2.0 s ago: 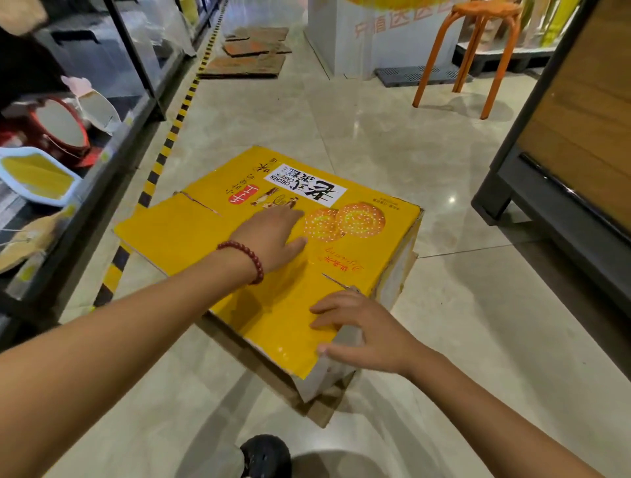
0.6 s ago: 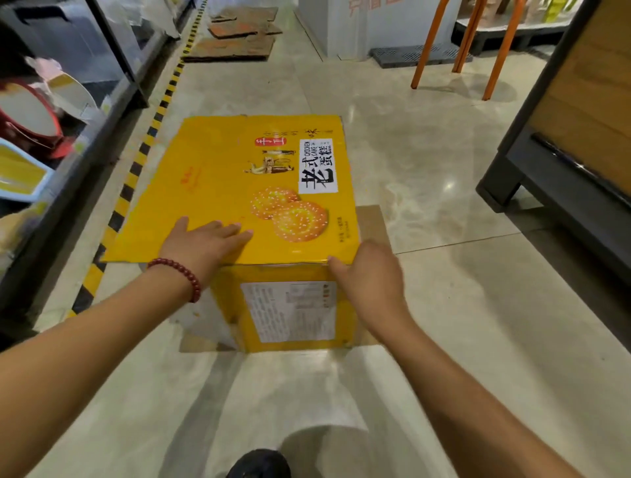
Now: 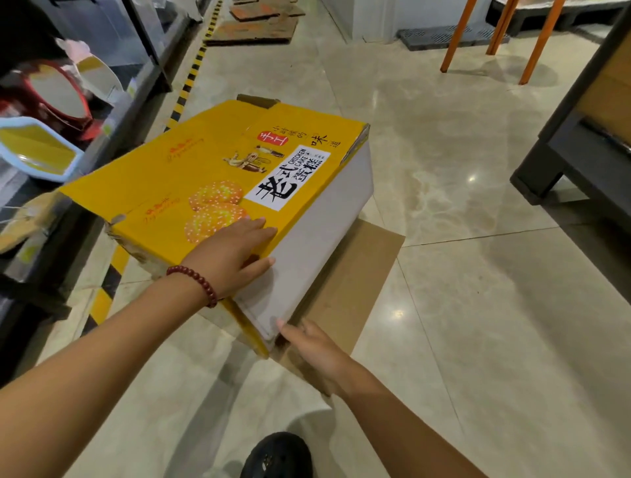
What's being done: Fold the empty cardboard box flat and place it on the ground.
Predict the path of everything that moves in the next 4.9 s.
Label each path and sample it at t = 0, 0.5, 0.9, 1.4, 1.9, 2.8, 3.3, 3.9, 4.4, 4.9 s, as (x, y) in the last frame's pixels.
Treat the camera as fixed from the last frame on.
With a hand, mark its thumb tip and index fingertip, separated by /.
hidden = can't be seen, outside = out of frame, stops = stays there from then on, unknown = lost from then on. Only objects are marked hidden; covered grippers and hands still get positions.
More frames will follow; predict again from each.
yellow cardboard cake box: (242, 207) (238, 208) (240, 215) (252, 222) (253, 222) (246, 267) (216, 341) (254, 321) stops
left hand: (274, 255)/(277, 219) (238, 211)/(243, 188) (245, 210)/(258, 176) (290, 272)/(278, 232) (269, 215)/(267, 211) (210, 247)/(195, 223) (227, 405)/(266, 356) (355, 416)/(354, 377) (193, 360)/(161, 361) (165, 370)/(115, 360)
right hand: (277, 316)/(280, 314) (329, 268)/(344, 229) (236, 277)/(236, 271) (294, 334)/(317, 368) (318, 206)/(315, 198) (349, 229)/(365, 210) (340, 276)/(335, 259) (363, 343)/(367, 335) (338, 395)/(360, 388) (329, 393)/(366, 390)

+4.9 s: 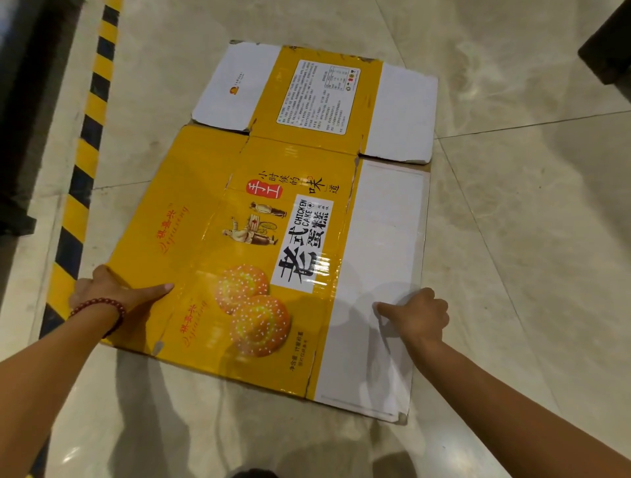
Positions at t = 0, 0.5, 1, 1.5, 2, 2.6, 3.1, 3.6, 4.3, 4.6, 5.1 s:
yellow cardboard cake box: (276, 227) (296, 229) (316, 211) hidden hidden hidden hidden hidden hidden hidden hidden
left hand: (175, 284)/(109, 277) (171, 284)/(116, 292) (168, 270)/(153, 252) unknown
right hand: (376, 301)/(416, 296) (402, 291)/(447, 286) (442, 255)/(453, 235) unknown

